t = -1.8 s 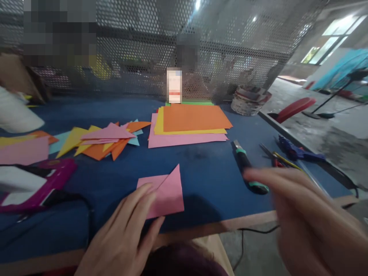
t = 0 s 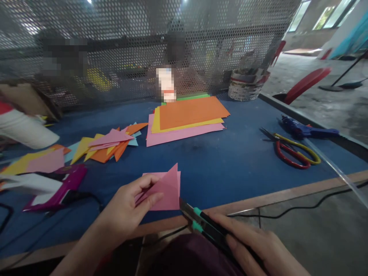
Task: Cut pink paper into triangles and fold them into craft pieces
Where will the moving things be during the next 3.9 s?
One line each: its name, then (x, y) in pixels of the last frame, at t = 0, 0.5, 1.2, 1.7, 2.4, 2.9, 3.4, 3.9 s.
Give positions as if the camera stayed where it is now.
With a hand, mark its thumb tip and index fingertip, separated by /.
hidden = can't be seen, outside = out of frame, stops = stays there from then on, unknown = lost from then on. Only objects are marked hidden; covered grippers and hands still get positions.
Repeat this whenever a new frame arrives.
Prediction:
folded pink paper: (166, 190) (163, 205) (165, 202) (166, 201) (149, 210) stops
black and green utility knife: (214, 232) (213, 242) (213, 254) (207, 270) (202, 246) (199, 250) (188, 262) (180, 258)
left hand: (164, 189)/(166, 183) (173, 190)/(191, 180) unknown
right hand: (227, 239)/(204, 212) (222, 244)/(201, 218) (224, 264)/(202, 222) outside/(191, 236) (209, 252)/(191, 219) (207, 256)/(187, 224) (195, 266)/(173, 231) (185, 270)/(167, 231)

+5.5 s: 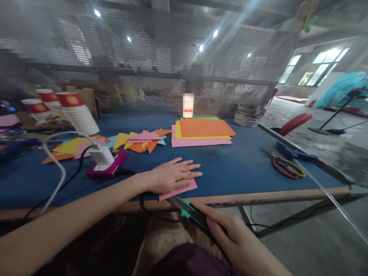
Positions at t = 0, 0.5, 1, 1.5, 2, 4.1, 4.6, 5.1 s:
folded pink paper: (179, 189) (179, 189) (179, 186) (178, 184) (185, 179) (163, 125) stops
black and green utility knife: (195, 216) (192, 218) (188, 219) (237, 186) (246, 158) hidden hidden hidden
pile of colored paper triangles: (141, 140) (141, 140) (141, 140) (141, 140) (141, 140) hidden hidden (155, 140)
right hand: (204, 215)/(188, 196) (201, 218)/(186, 198) (199, 220)/(184, 203) (244, 193)/(232, 175) (245, 165)/(246, 155) (164, 132)/(166, 132) unknown

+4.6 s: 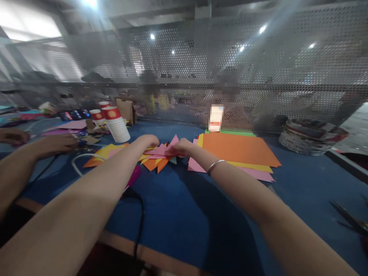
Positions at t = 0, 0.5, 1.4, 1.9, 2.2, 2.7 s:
folded pink paper: (182, 144) (183, 144) (224, 163) (241, 178) (210, 225) (211, 222)
pile of colored paper triangles: hidden (171, 160) (219, 176) (223, 172) (221, 170) (221, 170)

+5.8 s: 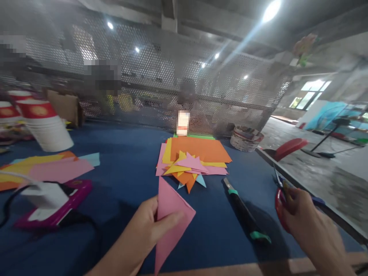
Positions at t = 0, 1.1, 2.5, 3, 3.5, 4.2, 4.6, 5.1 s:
folded pink paper: (171, 217) (164, 172) (167, 174) stops
red and yellow scissors: (284, 195) (192, 178) stops
left hand: (188, 211)/(184, 208) (178, 169)/(178, 163) (180, 171)/(181, 167) (179, 171)/(180, 165) (179, 173)/(179, 166) (176, 165)/(176, 162) stops
right hand: (274, 196)/(280, 188) (190, 178)/(194, 169) (191, 178)/(196, 169) (190, 179)/(195, 170) (190, 180)/(194, 173) (189, 181)/(194, 174) stops

